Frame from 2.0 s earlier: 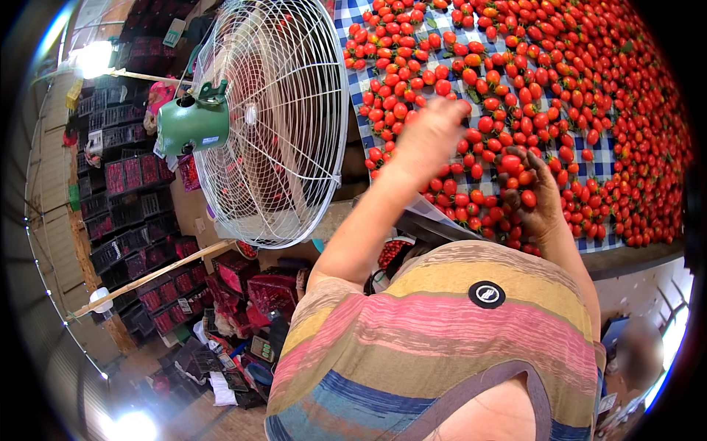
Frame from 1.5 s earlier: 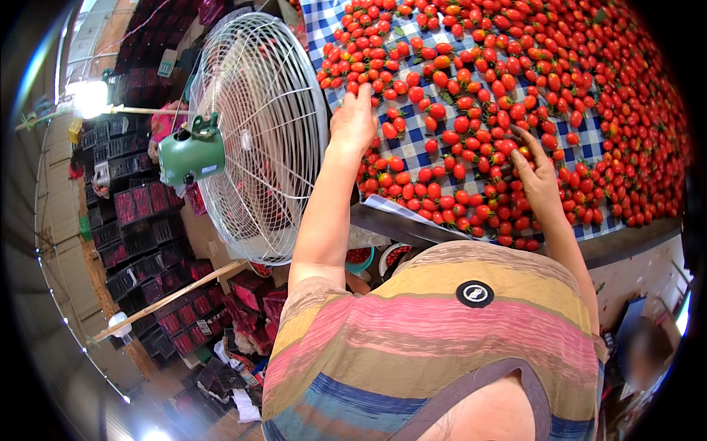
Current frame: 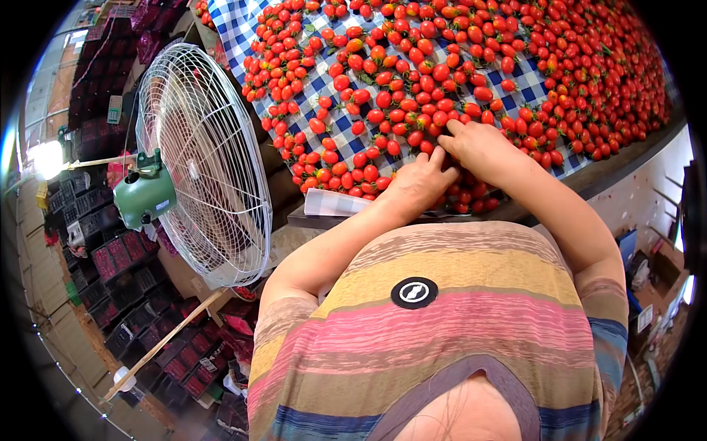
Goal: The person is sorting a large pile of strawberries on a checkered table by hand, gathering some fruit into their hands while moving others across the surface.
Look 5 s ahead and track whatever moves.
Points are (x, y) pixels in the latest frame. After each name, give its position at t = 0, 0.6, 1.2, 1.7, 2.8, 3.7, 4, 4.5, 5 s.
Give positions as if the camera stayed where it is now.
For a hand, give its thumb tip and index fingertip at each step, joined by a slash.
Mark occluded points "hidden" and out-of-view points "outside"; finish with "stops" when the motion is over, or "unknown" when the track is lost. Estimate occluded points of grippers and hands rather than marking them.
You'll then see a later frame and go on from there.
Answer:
handful of red cherry tomatoes: hidden (501, 124) (615, 239) hidden hidden hidden hidden hidden hidden
handful of red cherry tomatoes: hidden hidden hidden hidden hidden hidden hidden (470, 102) (505, 93)
left hand: (436, 183)/(453, 172) (499, 152)/(513, 119) (442, 201)/(459, 189) (471, 138)/(481, 128) (497, 153)/(504, 139) (398, 187)/(400, 175) (352, 197)/(346, 186) (433, 205)/(432, 197) (335, 162)/(324, 137)
right hand: (458, 156)/(453, 148) (511, 107)/(488, 95) (627, 235)/(621, 211) (564, 163)/(565, 147) (631, 221)/(624, 214) (552, 152)/(546, 132) (541, 169)/(535, 154) (480, 94)/(473, 80) (521, 77)/(505, 69)

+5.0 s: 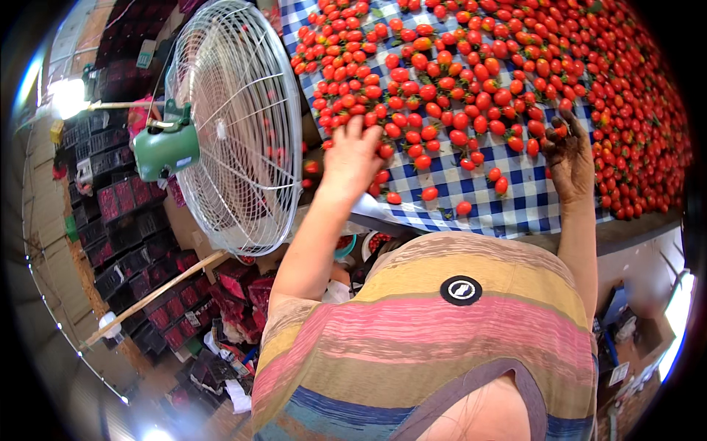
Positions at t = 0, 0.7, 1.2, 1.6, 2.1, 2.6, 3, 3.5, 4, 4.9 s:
handful of red cherry tomatoes: (556, 133) (555, 144) (530, 155) (506, 164) (513, 164) (519, 149) (519, 149) (516, 149) (516, 154) (620, 220)
left hand: (375, 156)/(370, 128) (422, 114)/(409, 71) (450, 135)/(455, 124) (445, 109)/(441, 91) (502, 120)/(504, 96) (442, 108)/(440, 99) (389, 41)/(379, 35) (407, 79)/(406, 69) outside (368, 167)/(352, 135)
right hand: (574, 123)/(562, 110) (560, 122)/(553, 114) (461, 162)/(468, 147) (506, 134)/(495, 131) (528, 130)/(501, 129) (538, 127)/(517, 125) (537, 126)/(516, 126) (532, 129)/(511, 126) (533, 132)/(510, 127) (636, 222)/(623, 191)

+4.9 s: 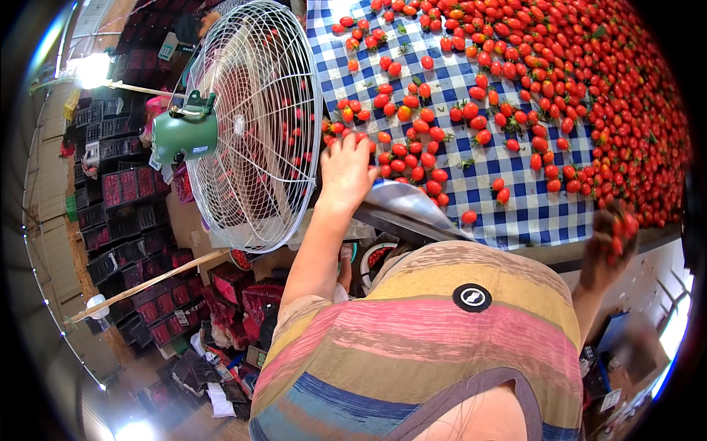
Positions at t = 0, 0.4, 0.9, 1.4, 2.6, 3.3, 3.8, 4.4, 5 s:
handful of red cherry tomatoes: hidden hidden hidden (606, 191) (591, 186) (620, 298) hidden hidden hidden
left hand: (383, 171)/(370, 139) (432, 146)/(419, 125) (443, 132)/(441, 113) (494, 132)/(496, 118) (461, 217)/(463, 197) (369, 103)/(362, 93) (383, 149)/(371, 118) (394, 142)/(395, 123) (524, 146)/(534, 121)
right hand: (634, 235)/(622, 207) (584, 289)/(591, 285) (564, 168)/(553, 156) (621, 186)/(612, 172) (603, 173)/(596, 167) (630, 300)/(626, 291) (588, 288)/(595, 284) (560, 182)/(557, 168) (579, 176)/(565, 174)

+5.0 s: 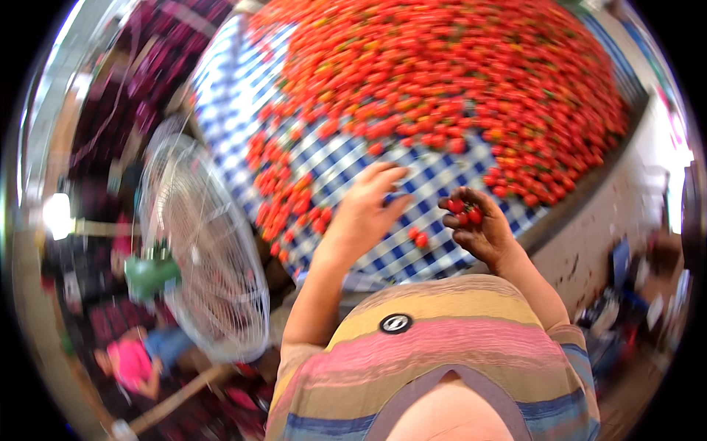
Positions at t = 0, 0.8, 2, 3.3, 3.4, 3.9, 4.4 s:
large pile of cherry tomatoes: (458, 77) (498, 68) (407, 131) (426, 182) stops
left hand: (405, 201)/(405, 174) (497, 28)/(482, 8) (410, 197)/(405, 158) (366, 285)/(352, 265) (365, 285)/(351, 264) (366, 281)/(351, 260) (355, 284)/(345, 267)
right hand: (475, 190)/(460, 196) (617, 101)/(622, 101) (430, 194)/(412, 151) (509, 226)/(510, 201) (506, 222)/(507, 197) (504, 222)/(505, 198) (501, 230)/(502, 209)

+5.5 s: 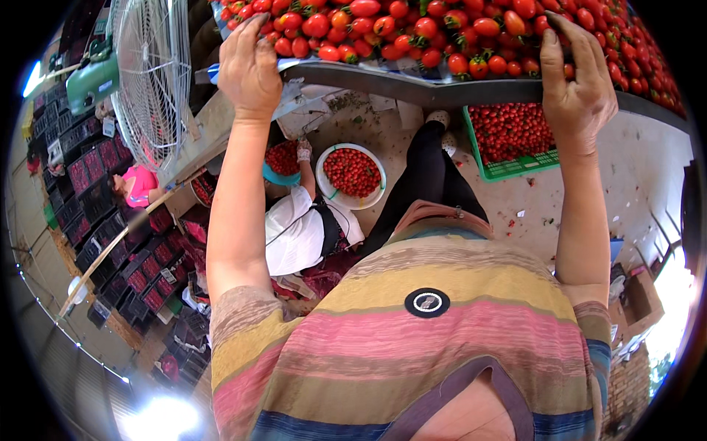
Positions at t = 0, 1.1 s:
left hand: (260, 40)/(265, 16) (307, 65)/(294, 67)
right hand: (547, 34)/(551, 18) (573, 69)/(568, 60)

